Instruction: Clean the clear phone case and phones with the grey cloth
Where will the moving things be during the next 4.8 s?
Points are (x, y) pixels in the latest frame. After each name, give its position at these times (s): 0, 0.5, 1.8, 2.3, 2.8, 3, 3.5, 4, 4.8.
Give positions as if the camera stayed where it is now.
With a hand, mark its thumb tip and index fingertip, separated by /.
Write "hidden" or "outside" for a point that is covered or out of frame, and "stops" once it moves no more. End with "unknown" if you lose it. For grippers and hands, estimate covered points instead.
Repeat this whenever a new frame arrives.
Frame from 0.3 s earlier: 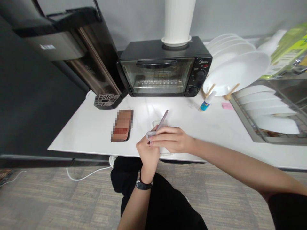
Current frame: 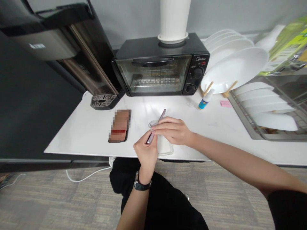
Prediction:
small grey cloth: (153, 124) (165, 109) (151, 128) (159, 115) (156, 120) (148, 135) (164, 109) (148, 134) (162, 111)
left hand: (156, 133)/(157, 130) (157, 132)/(155, 126) (155, 134)/(159, 133) (157, 131)/(156, 126) (156, 132)/(156, 128) (154, 136)/(160, 137) (157, 132)/(156, 126) (154, 135)/(160, 135) (157, 132)/(156, 126)
right hand: (161, 131)/(150, 138) (168, 110)/(162, 112) (159, 134)/(149, 138) (164, 122)/(154, 124) (161, 125)/(153, 129) (155, 144)/(146, 150) (167, 115)/(159, 118) (156, 142)/(145, 151) (165, 118)/(157, 119)

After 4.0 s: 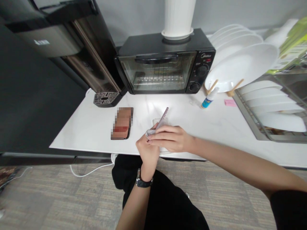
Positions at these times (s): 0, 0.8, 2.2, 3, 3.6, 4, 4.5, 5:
light purple phone: (159, 124) (159, 127) (160, 122) (150, 128) (164, 125) (162, 124) stops
small grey cloth: (151, 132) (164, 109) (153, 129) (177, 102) (160, 126) (169, 110) (169, 115) (165, 116)
left hand: (156, 133)/(162, 133) (159, 130)/(158, 124) (158, 133)/(160, 133) (156, 128)/(153, 125) (163, 127)/(166, 136) (166, 124)/(167, 125) (168, 125)/(170, 126) (166, 124)/(167, 128)
right hand: (158, 140)/(147, 148) (168, 116)/(160, 117) (159, 136)/(150, 140) (177, 101)/(172, 102) (169, 132)/(153, 133) (175, 119)/(162, 115) (175, 122)/(163, 118) (173, 123)/(159, 121)

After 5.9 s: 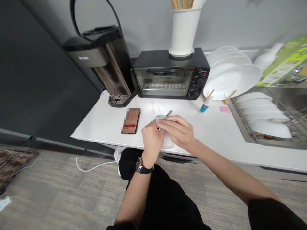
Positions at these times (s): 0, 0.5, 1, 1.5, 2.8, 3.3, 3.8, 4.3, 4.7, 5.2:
small grey cloth: (161, 118) (168, 109) (159, 117) (161, 114) (169, 108) (168, 109) (161, 116) (167, 109) (159, 117) (169, 107)
left hand: (161, 123)/(165, 129) (165, 121)/(167, 124) (159, 123)/(164, 128) (162, 122)/(166, 125) (165, 122)/(167, 123) (163, 122)/(165, 123) (161, 122)/(166, 125) (165, 121)/(167, 124) (160, 123)/(164, 127) (164, 121)/(164, 122)
right hand: (168, 128)/(157, 124) (173, 116)/(163, 112) (164, 127)/(152, 123) (168, 121)/(156, 118) (173, 114)/(163, 111) (171, 118)/(161, 113) (166, 124)/(155, 120) (170, 117)/(159, 113) (165, 126)/(150, 124) (173, 114)/(162, 110)

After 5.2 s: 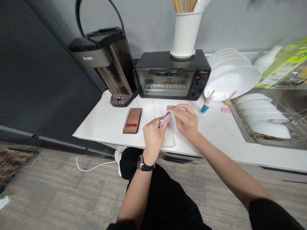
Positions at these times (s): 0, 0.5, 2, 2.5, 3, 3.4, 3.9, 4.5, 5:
small grey cloth: (171, 107) (161, 114) (168, 108) (161, 115) (167, 109) (164, 112) (161, 114) (160, 114) (165, 110)
left hand: (166, 121)/(166, 122) (161, 121)/(164, 125) (164, 121)/(166, 123) (160, 123)/(165, 126) (163, 121)/(166, 124) (162, 122)/(166, 125) (160, 123)/(166, 125) (158, 123)/(162, 125) (163, 121)/(164, 124)
right hand: (175, 113)/(165, 109) (166, 124)/(155, 118) (170, 117)/(160, 112) (166, 124)/(153, 120) (168, 119)/(159, 114) (167, 122)/(157, 116) (165, 124)/(154, 121) (164, 124)/(152, 121) (166, 119)/(155, 118)

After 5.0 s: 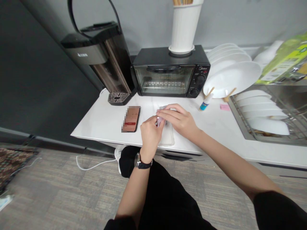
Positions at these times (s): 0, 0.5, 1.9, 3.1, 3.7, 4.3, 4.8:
light purple phone: (161, 119) (162, 119) (158, 131) (164, 128) (166, 125) (164, 128) (165, 128)
small grey cloth: (163, 108) (166, 106) (170, 114) (175, 114) (159, 132) (169, 120) (170, 118)
left hand: (161, 119)/(163, 122) (162, 119)/(162, 123) (155, 138)/(156, 133) (163, 135)/(165, 130) (161, 135)/(166, 139) (162, 134)/(165, 133) (163, 134)/(165, 131)
right hand: (165, 118)/(153, 116) (165, 117)/(155, 116) (168, 115)/(166, 112) (175, 119)/(164, 118) (165, 138)/(150, 137) (170, 125)/(158, 124) (173, 124)/(160, 122)

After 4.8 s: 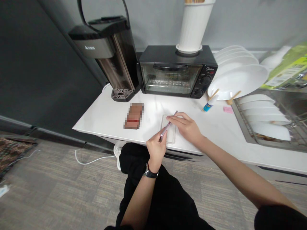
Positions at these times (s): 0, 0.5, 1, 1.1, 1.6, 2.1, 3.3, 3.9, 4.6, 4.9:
small grey cloth: (174, 117) (165, 125) (178, 112) (180, 110) (159, 130) (178, 112) (173, 117) (174, 117) (160, 130) (174, 116)
left hand: (166, 132)/(168, 130) (164, 133)/(168, 134) (165, 132)/(166, 128) (165, 132)/(166, 128) (159, 136)/(165, 142) (165, 132)/(167, 129) (164, 133)/(167, 130) (164, 133)/(167, 130) (161, 135)/(166, 141) (166, 132)/(167, 130)
right hand: (176, 123)/(163, 120) (169, 132)/(156, 129) (179, 118)/(168, 114) (181, 115)/(170, 111) (163, 144)/(151, 135) (180, 117)/(169, 112) (174, 125)/(163, 117) (176, 124)/(165, 117) (164, 141)/(152, 135) (174, 123)/(165, 117)

